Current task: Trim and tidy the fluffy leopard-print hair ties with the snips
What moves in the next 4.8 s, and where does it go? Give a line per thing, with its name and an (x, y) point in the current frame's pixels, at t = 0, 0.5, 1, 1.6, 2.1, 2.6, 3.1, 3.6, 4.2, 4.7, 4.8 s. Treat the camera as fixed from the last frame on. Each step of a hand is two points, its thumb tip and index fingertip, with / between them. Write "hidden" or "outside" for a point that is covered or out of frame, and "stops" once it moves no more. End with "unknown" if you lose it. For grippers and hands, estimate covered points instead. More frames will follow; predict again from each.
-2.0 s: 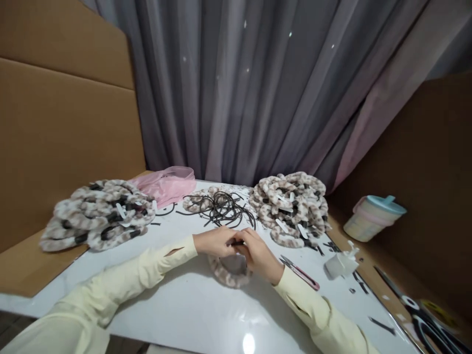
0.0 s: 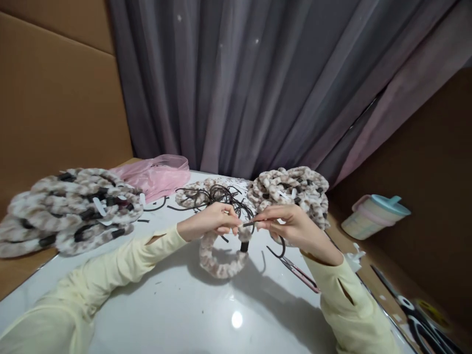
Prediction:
fluffy leopard-print hair tie: (223, 254) (232, 249) (241, 238) (248, 233) (230, 236) (230, 227) (235, 223) (235, 222) (237, 228) (240, 232) (240, 232)
black cord: (274, 239) (252, 230) (255, 228) (244, 245) (240, 242) (236, 223) (239, 228) (239, 226) (241, 226) (240, 233) (240, 233)
small white tag: hidden (242, 228) (243, 230) (250, 231) (235, 213) (234, 219) (233, 226) hidden hidden (239, 224) (240, 223)
left hand: (243, 222)/(237, 223) (249, 219)/(241, 231) (247, 231)/(244, 235) (238, 236)/(257, 230) (238, 212)/(236, 212) (232, 213)/(234, 209) (231, 222)/(235, 226) (230, 221)/(233, 228) (224, 224)/(234, 233) (233, 235)/(239, 241) (234, 236)/(236, 242)
right hand: (256, 224)/(253, 225) (255, 227)/(245, 230) (260, 225)/(250, 226) (254, 219)/(245, 226) (250, 226)/(246, 231) (236, 219)/(245, 234) (240, 219)/(253, 234) (237, 217)/(245, 227) (239, 221)/(250, 232) (240, 227)/(248, 237) (241, 228)/(248, 238)

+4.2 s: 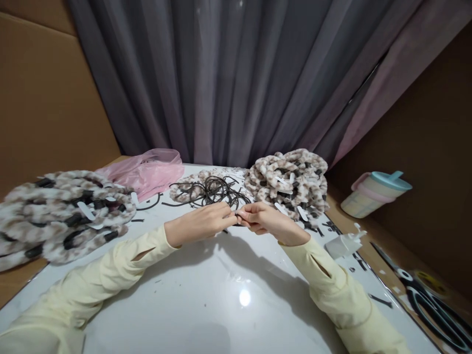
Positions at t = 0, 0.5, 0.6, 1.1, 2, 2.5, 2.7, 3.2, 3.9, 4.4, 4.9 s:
fluffy leopard-print hair tie: (233, 220) (237, 224) (237, 224) (249, 243) (248, 237) (245, 223) (241, 214) (229, 217) (219, 228) (223, 218) (226, 221)
black cord: (237, 217) (237, 225) (237, 225) (246, 234) (243, 232) (240, 221) (240, 215) (230, 214) (222, 220) (223, 217) (225, 214)
left hand: (219, 217)/(230, 225) (230, 228)/(236, 233) (231, 228)/(234, 234) (243, 250)/(236, 256) (242, 245)/(235, 251) (230, 224)/(240, 229) (231, 220)/(238, 221) (230, 210)/(234, 215) (228, 202)/(222, 205) (226, 202)/(227, 202) (226, 206)/(230, 210)
right hand: (234, 213)/(247, 223) (236, 219)/(246, 228) (237, 220)/(245, 229) (250, 212)/(249, 204) (253, 246)/(241, 241) (245, 220)/(247, 232) (253, 211)/(242, 218) (241, 209)/(236, 207) (233, 212)/(228, 207) (228, 211)/(228, 226) (237, 217)/(234, 228)

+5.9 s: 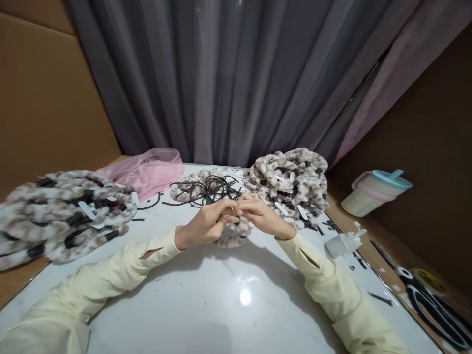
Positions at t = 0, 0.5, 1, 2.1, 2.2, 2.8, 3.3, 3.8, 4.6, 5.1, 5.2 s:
fluffy leopard-print hair tie: (233, 231) (222, 222) (222, 220) (231, 227) (231, 227) (223, 221) (219, 222) (219, 224) (230, 232) (238, 226) (231, 225)
black cord: (233, 219) (224, 213) (224, 214) (235, 216) (236, 216) (226, 205) (229, 207) (230, 212) (237, 215) stops
left hand: (232, 216)/(238, 215) (226, 196)/(223, 200) (226, 202)/(224, 206) (235, 211)/(234, 215) (236, 212)/(235, 214) (227, 200)/(224, 200) (232, 199)/(229, 202) (234, 201)/(231, 204) (239, 213)/(238, 217) (239, 216)/(242, 218) (236, 209)/(235, 212)
right hand: (234, 209)/(240, 221) (239, 203)/(236, 207) (224, 214)/(226, 230) (253, 211)/(243, 214) (249, 210)/(243, 215) (232, 214)/(230, 213) (231, 210)/(231, 212) (230, 211)/(233, 221) (238, 204)/(241, 209) (236, 209)/(237, 213) (236, 204)/(240, 206)

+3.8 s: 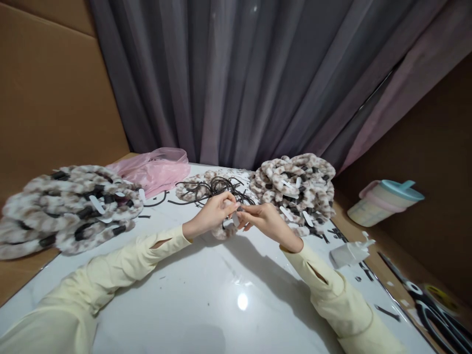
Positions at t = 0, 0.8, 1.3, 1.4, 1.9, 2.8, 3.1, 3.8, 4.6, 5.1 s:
fluffy leopard-print hair tie: (225, 225) (235, 234) (243, 229) (236, 227) (230, 230) (229, 230) (230, 218) (235, 218) (236, 218) (232, 221)
left hand: (240, 203)/(237, 207) (245, 216)/(244, 219) (245, 219)/(248, 221) (242, 211)/(241, 215) (238, 207)/(232, 209) (237, 205)/(231, 211) (236, 201)/(229, 206) (239, 212)/(237, 215) (236, 209)/(243, 210) (232, 205)/(241, 203)
right hand: (237, 213)/(238, 223) (244, 206)/(247, 212) (242, 211)/(243, 215) (243, 206)/(246, 208) (240, 211)/(235, 208) (237, 216)/(232, 212) (233, 217)/(228, 213) (242, 208)/(242, 228) (234, 212)/(234, 222) (232, 209)/(231, 226)

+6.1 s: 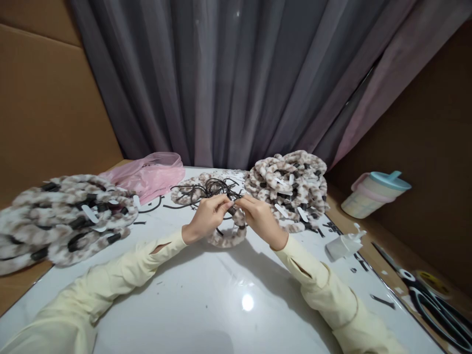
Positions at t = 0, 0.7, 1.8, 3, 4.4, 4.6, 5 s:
fluffy leopard-print hair tie: (227, 229) (247, 244) (240, 238) (229, 236) (229, 238) (230, 243) (238, 251)
black cord: (232, 209) (245, 236) (241, 234) (230, 236) (234, 237) (232, 239) (237, 240)
left hand: (231, 202)/(231, 211) (241, 247)/(244, 247) (232, 240)/(239, 243) (226, 237)/(228, 239) (226, 235)/(222, 248) (226, 235)/(222, 249) (231, 243)/(231, 253)
right hand: (243, 205)/(234, 209) (246, 234)/(240, 240) (250, 238)/(244, 244) (234, 239)/(224, 235) (233, 235)/(231, 239) (229, 232)/(233, 238) (228, 239)/(235, 239)

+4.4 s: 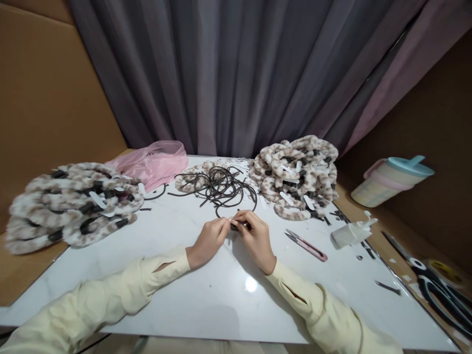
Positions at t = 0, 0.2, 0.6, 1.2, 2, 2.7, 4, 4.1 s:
fluffy leopard-print hair tie: (233, 224) (234, 229) (241, 237) (233, 228) stops
left hand: (230, 221)/(226, 234) (230, 221)/(226, 235) (235, 229)/(235, 239) (237, 234)/(232, 240) (229, 227)/(232, 229) (232, 227)/(228, 232) (233, 228)/(231, 236) (235, 227)/(229, 234)
right hand: (237, 221)/(235, 225) (233, 219)/(236, 224) (232, 224)/(239, 225) (240, 229)/(236, 237) (242, 234)/(227, 228) (242, 226)/(231, 220) (239, 229)/(239, 230) (240, 228)/(239, 232)

